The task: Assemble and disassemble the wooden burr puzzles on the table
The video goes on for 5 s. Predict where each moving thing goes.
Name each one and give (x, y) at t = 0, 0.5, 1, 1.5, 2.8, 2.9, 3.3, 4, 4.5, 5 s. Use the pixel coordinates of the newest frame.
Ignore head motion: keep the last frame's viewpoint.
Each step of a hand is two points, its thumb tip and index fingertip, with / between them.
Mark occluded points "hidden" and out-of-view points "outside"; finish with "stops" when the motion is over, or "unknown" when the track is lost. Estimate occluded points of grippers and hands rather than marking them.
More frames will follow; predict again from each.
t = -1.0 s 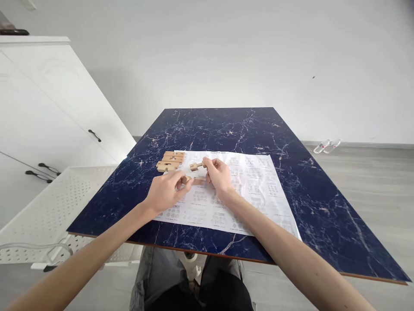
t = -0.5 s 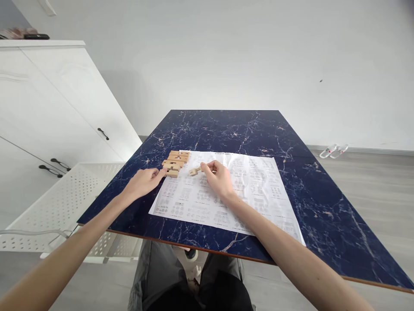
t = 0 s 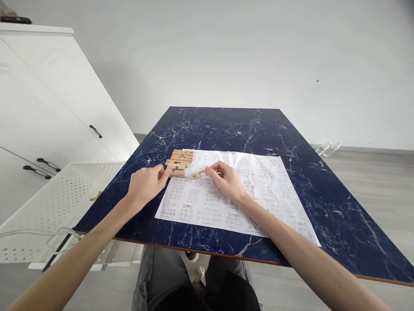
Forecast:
wooden puzzle piece with a wide notch: (199, 174) (194, 182) (173, 181) (170, 181) stops
left hand: (171, 168)/(162, 181) (194, 188)/(190, 184) (167, 184)/(164, 185) (163, 186)/(161, 175) (160, 193)/(155, 197) (160, 193)/(156, 198) (160, 192)/(156, 197) (161, 192)/(157, 196) (157, 177)/(155, 174) (163, 156)/(163, 154)
right hand: (205, 168)/(210, 176) (200, 175)/(204, 182) stops

